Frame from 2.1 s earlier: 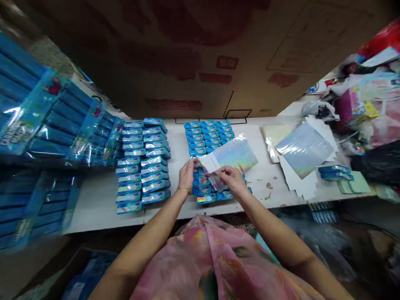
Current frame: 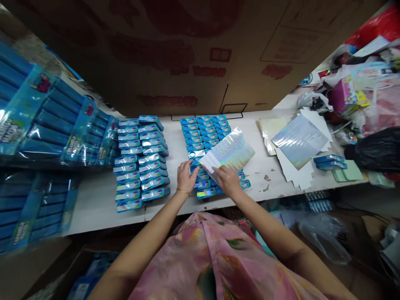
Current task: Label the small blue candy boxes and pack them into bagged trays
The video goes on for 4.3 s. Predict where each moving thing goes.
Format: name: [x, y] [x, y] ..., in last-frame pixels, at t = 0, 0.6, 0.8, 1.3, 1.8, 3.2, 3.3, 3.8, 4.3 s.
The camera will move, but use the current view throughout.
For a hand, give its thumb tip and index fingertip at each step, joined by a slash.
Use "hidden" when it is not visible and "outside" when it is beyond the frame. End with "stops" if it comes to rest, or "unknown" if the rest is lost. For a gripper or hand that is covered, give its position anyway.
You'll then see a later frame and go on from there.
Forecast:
holographic label strip: hidden hidden [216, 162] [194, 181] [196, 178] hidden hidden hidden hidden
holographic label strip: hidden hidden hidden hidden hidden [222, 160] [218, 163] [193, 175] [195, 170]
left hand: [198, 168]/[194, 160] [208, 154]/[208, 155] [205, 153]/[204, 150] [189, 180]/[185, 173] [188, 177]/[186, 170] [209, 152]/[211, 149] [206, 150]/[206, 146] [187, 175]/[184, 168] [188, 169]/[188, 163]
right hand: [217, 174]/[211, 167] [220, 157]/[220, 159] [220, 165]/[219, 167] [200, 177]/[201, 181] [202, 176]/[201, 178] [225, 157]/[224, 160] [223, 159]/[222, 163] [200, 170]/[199, 174] [202, 168]/[201, 170]

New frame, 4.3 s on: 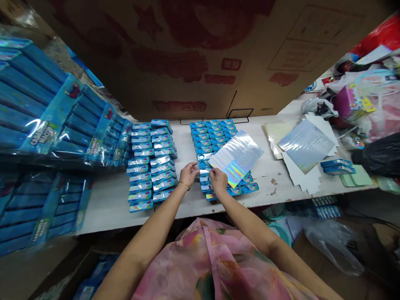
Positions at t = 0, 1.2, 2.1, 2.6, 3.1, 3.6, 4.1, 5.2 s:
holographic sticker sheet: [236, 157] [241, 158] [242, 155] [242, 155] [242, 155] [242, 155] [242, 155] [247, 163]
left hand: [198, 171]/[198, 164] [222, 155]/[223, 152] [195, 170]/[191, 163] [197, 165]/[194, 159] [194, 172]/[196, 166] [196, 170]/[195, 164] [203, 174]/[200, 168] [219, 154]/[221, 154]
right hand: [211, 170]/[210, 171] [238, 151]/[233, 148] [208, 166]/[206, 168] [209, 162]/[208, 162] [213, 169]/[208, 162] [226, 166]/[220, 161] [214, 180]/[206, 171] [253, 151]/[251, 153]

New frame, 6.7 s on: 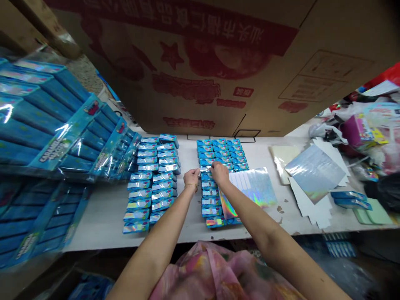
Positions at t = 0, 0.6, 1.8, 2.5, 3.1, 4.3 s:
holographic sticker sheet: [248, 191] [245, 195] [251, 192] [250, 189] [250, 189] [238, 182]
holographic label strip: hidden hidden [240, 175] [204, 161] [204, 160] hidden
left hand: [198, 170]/[199, 170] [220, 173]/[220, 168] [228, 174]/[230, 174] [198, 161]/[196, 156] [198, 160]/[198, 156] [226, 168]/[226, 170]
right hand: [213, 167]/[213, 166] [251, 164]/[243, 160] [251, 172]/[249, 175] [211, 159]/[209, 161] [211, 158]/[210, 158] [250, 162]/[248, 164]

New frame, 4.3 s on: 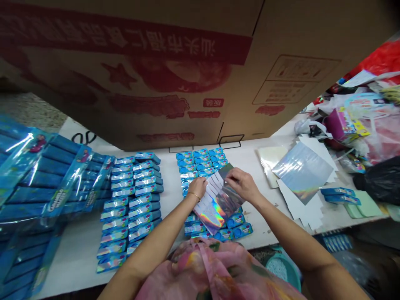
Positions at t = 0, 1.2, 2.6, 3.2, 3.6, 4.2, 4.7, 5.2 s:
holographic sticker sheet: [221, 197] [215, 197] [221, 199] [213, 202] [213, 202] [213, 202] [218, 201] [216, 199]
holographic label strip: [223, 182] [182, 170] hidden hidden hidden hidden hidden hidden
holographic label strip: hidden hidden [214, 172] [188, 171] [179, 164] [181, 166] hidden hidden
left hand: [207, 182]/[208, 184] [177, 170]/[175, 165] [210, 177]/[210, 177] [183, 173]/[181, 168] [173, 163]/[170, 159] [175, 168]/[176, 162] [213, 176]/[212, 177] [211, 176]/[211, 180]
right hand: [226, 179]/[225, 181] [189, 167]/[190, 168] [223, 167]/[221, 170] [194, 169]/[197, 170] [185, 161]/[187, 163] [190, 165]/[185, 162] [222, 163]/[217, 162] [223, 171]/[221, 173]

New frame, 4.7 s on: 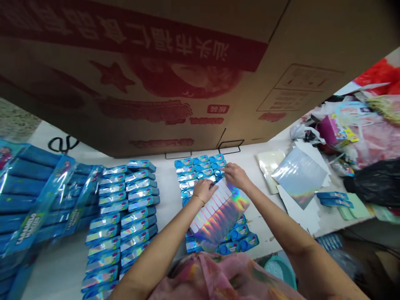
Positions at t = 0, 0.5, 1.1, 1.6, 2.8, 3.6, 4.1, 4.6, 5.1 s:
holographic sticker sheet: [222, 212] [220, 210] [212, 211] [212, 211] [234, 205] [246, 214] [230, 231] [218, 229] [225, 231]
row of small blue candy boxes: [186, 173] [186, 173] [186, 173] [186, 173] [185, 176] [162, 177] stops
row of small blue candy boxes: [191, 222] [191, 222] [191, 222] [191, 222] [191, 222] [184, 225] [168, 239] [169, 232] [169, 232]
holographic label strip: hidden [225, 186] [183, 171] [177, 163] hidden hidden hidden hidden hidden
left hand: [216, 185]/[215, 186] [214, 185]/[214, 189] [181, 173]/[176, 168] [171, 164]/[167, 159] [196, 175]/[190, 163] [199, 236]/[194, 211] [203, 234]/[192, 210] [198, 217]/[196, 216] [229, 207]/[224, 213]
right hand: [225, 172]/[220, 170] [230, 183]/[228, 185] [191, 165]/[191, 168] [185, 160]/[184, 162] [230, 186]/[231, 188] [251, 196]/[251, 198] [231, 211]/[231, 212] [239, 200]/[234, 196] [240, 199]/[234, 194]

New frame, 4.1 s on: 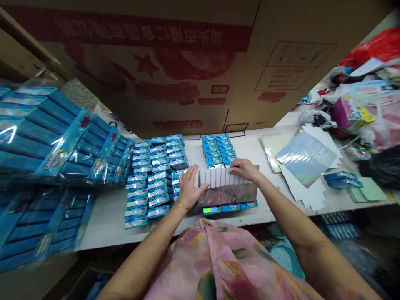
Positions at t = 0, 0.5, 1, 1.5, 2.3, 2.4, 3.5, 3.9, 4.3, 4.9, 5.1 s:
holographic sticker sheet: [228, 186] [220, 188] [225, 188] [223, 189] [215, 188] [215, 188] [215, 188] [218, 189] [218, 191] [233, 194] [235, 195]
holographic label strip: hidden hidden hidden [241, 168] [180, 178] [175, 177] [175, 175] hidden hidden hidden hidden
left hand: [206, 182]/[199, 167] [203, 174]/[202, 176] [228, 167]/[224, 173] [227, 167]/[224, 171] [174, 178]/[174, 179] [169, 178]/[170, 179] [166, 179]/[171, 175] [192, 190]/[188, 178] [183, 188]/[177, 176] [210, 207]/[204, 196] [213, 204]/[208, 196]
right hand: [229, 170]/[230, 171] [237, 164]/[233, 161] [238, 162]/[233, 159] [247, 170]/[243, 170] [184, 175]/[186, 176] [181, 175]/[183, 176] [182, 175]/[179, 173] [205, 176]/[201, 169] [233, 181]/[233, 170] [253, 185]/[253, 175] [258, 185]/[258, 175]

